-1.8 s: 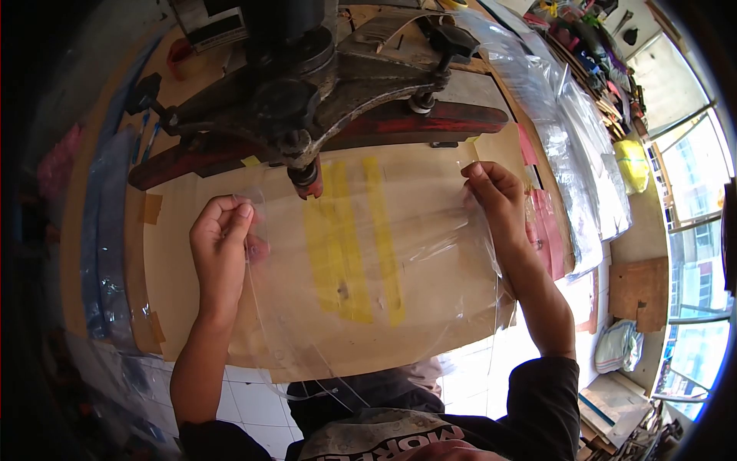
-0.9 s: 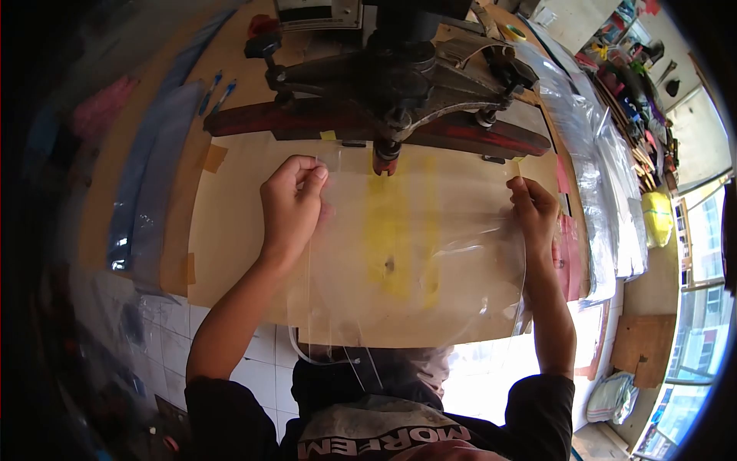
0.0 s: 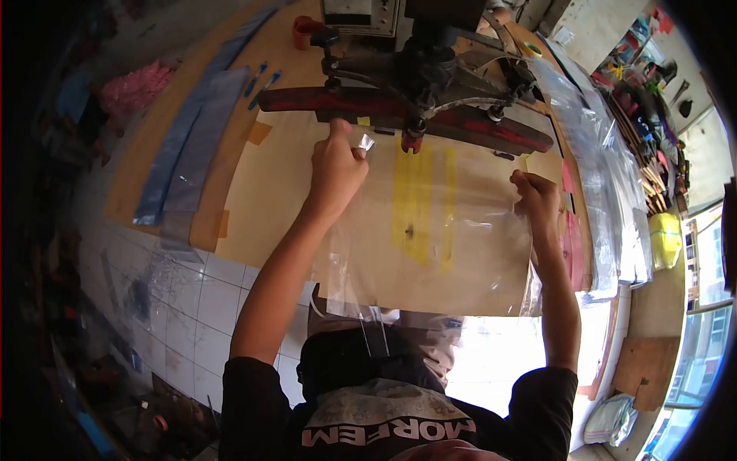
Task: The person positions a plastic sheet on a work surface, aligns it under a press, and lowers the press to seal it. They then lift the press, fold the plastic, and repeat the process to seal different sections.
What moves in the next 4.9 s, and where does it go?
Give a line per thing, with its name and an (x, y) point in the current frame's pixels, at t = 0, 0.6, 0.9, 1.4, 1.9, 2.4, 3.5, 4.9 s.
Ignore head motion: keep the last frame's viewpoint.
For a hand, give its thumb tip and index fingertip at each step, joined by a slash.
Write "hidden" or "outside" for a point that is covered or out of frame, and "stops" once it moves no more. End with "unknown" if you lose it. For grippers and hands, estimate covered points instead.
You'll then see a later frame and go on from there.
clear plastic bag: (435, 230) (438, 231) (438, 227) (440, 215) (442, 207) (436, 199) (435, 201) (443, 199)
left hand: (354, 145)/(348, 127) (366, 148)/(369, 149) (367, 148)/(369, 148) (368, 144)/(370, 143) (368, 143)/(373, 142) (369, 143)/(373, 147) (373, 148)/(374, 150) (378, 144)/(381, 143)
right hand: (519, 169)/(516, 176) (514, 176)/(519, 175) (518, 179)/(518, 176) (515, 169)/(514, 166) (515, 172)/(512, 167) (514, 168)/(512, 163) stops

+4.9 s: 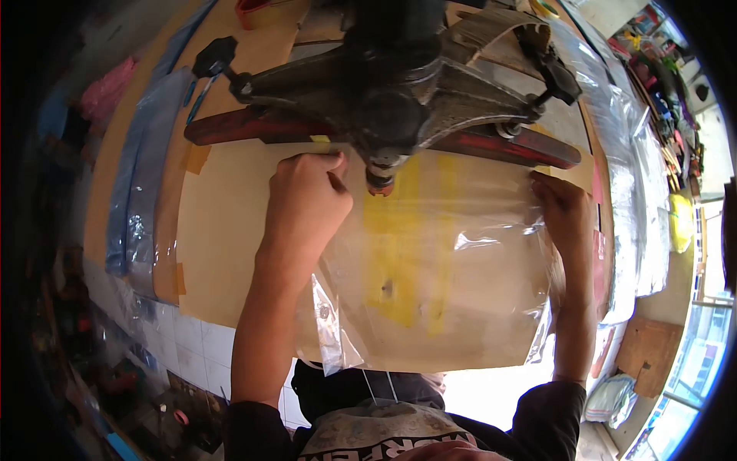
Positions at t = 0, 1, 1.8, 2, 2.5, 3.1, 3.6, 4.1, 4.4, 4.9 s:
left hand: (334, 171)/(341, 164) (334, 167)/(334, 174) (337, 170)/(333, 179) (339, 162)/(336, 165) (332, 176)/(329, 180) (328, 172)/(336, 162) (253, 257)/(264, 222) (161, 271)/(158, 249) (168, 271)/(157, 244) (170, 271)/(160, 245)
right hand: (539, 183)/(536, 172) (543, 183)/(539, 170) (542, 182)/(538, 169) (541, 181)/(537, 170) (542, 184)/(538, 171) (540, 183)/(536, 172) (577, 228)/(575, 210) (634, 295)/(641, 278) (629, 291)/(634, 278) (625, 290)/(631, 278)

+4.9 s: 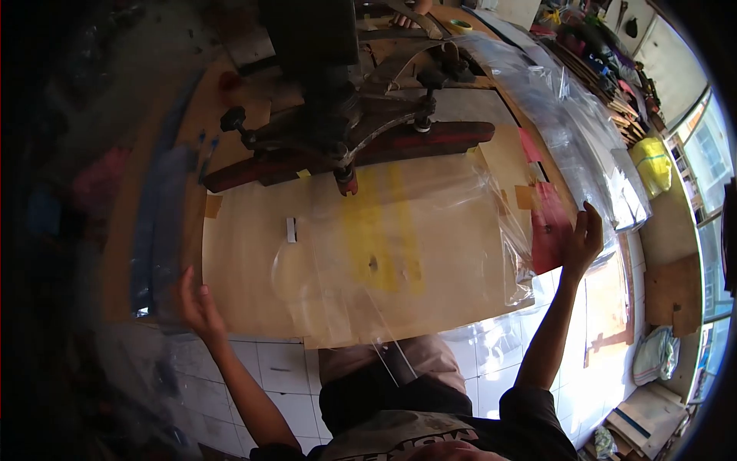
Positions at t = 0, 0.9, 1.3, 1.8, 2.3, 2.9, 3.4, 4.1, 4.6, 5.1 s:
right hand: (585, 212)/(587, 201) (582, 212)/(582, 203) (582, 212)/(582, 203) (582, 213)/(582, 204) (582, 212)/(582, 204) (582, 212)/(581, 204) (582, 213)/(580, 204) (581, 213)/(580, 204) (582, 211)/(582, 202) (471, 161)/(479, 158)

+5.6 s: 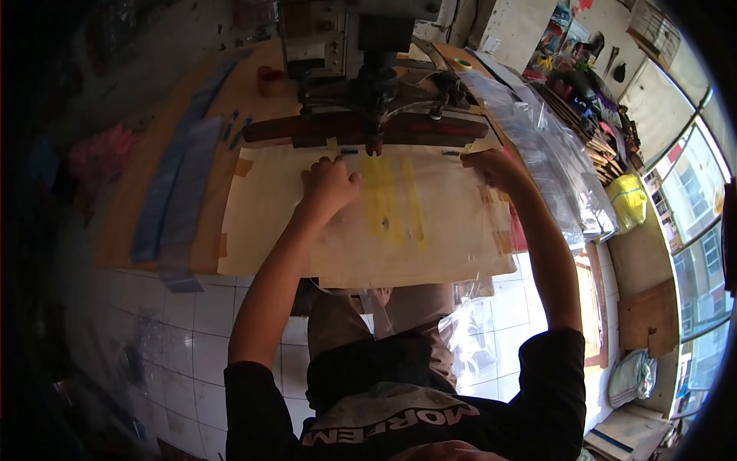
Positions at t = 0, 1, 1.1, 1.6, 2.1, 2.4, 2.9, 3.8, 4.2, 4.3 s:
clear plastic bag: (415, 228) (421, 225) (421, 225) (437, 231) (447, 215) (452, 230) (440, 209) (481, 223) (513, 200) (516, 199)
left hand: (354, 172)/(340, 160) (340, 179)/(330, 141) (364, 181)/(358, 140) (417, 176)/(418, 126) (378, 216)/(378, 192) (433, 182)/(427, 119) (364, 219)/(345, 178) (335, 322)/(319, 281) (364, 309)/(317, 284) (364, 317)/(333, 311)
right hand: (465, 156)/(468, 166) (545, 208)/(567, 168) (517, 215)/(532, 160) (465, 165)/(455, 155) (509, 148)/(491, 127) (462, 196)/(452, 149) (525, 161)/(522, 152) (585, 129)/(571, 111) (635, 109)/(624, 87) (638, 111)/(630, 86)

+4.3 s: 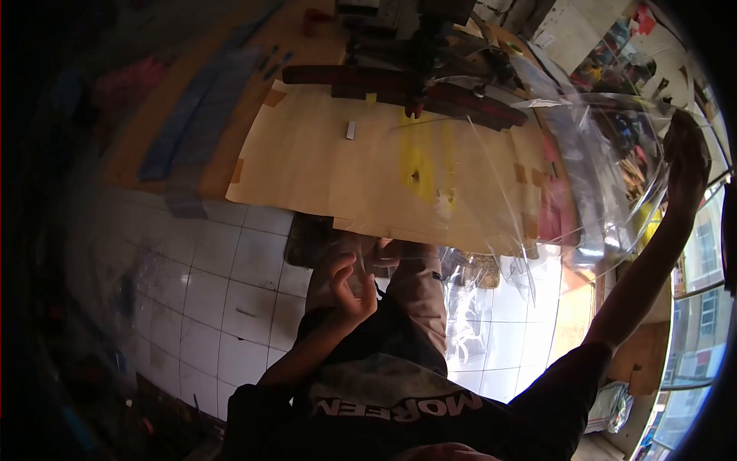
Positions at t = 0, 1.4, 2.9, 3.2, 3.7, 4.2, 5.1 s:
clear plastic bag: (553, 184) (386, 234) (519, 240) (503, 208) (411, 257) (391, 257) (431, 297)
right hand: (685, 131)/(681, 107) (539, 219)/(551, 202) (683, 172)/(657, 150) (715, 181)/(691, 148) (663, 237)/(640, 186) (567, 219)/(553, 213) (573, 250)/(540, 206)

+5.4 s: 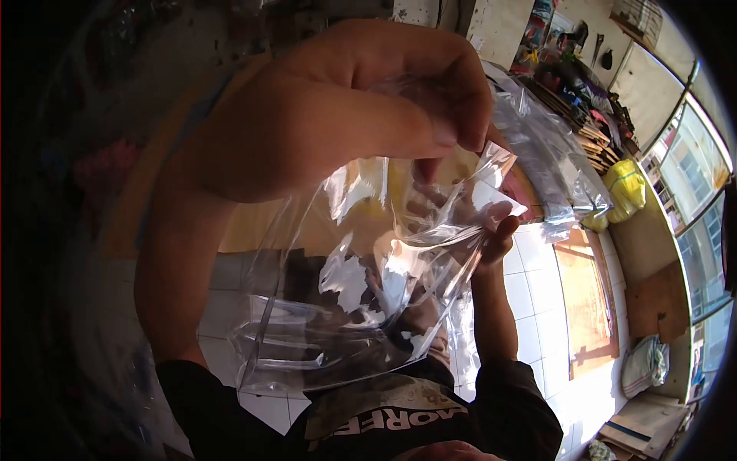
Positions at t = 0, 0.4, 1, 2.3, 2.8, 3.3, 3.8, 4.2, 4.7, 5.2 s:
clear plastic bag: (368, 277) (353, 259) (382, 275) (393, 267) (400, 273) (403, 270) (405, 271) stops
left hand: (418, 128)/(442, 136) (368, 137)/(387, 124) (334, 117)/(339, 120) (318, 174)/(320, 180) (321, 210)/(318, 209) (319, 208)/(313, 209) (317, 209)/(312, 209) (313, 210)/(307, 209) stops
right hand: (538, 218)/(455, 174) (506, 214)/(486, 159) (541, 176)/(521, 175) (479, 184)/(475, 195) (481, 197)/(477, 200) (485, 203)/(480, 211) (486, 206)/(478, 211) (486, 206)/(474, 212) (484, 209)/(474, 215) (480, 211)/(471, 213)

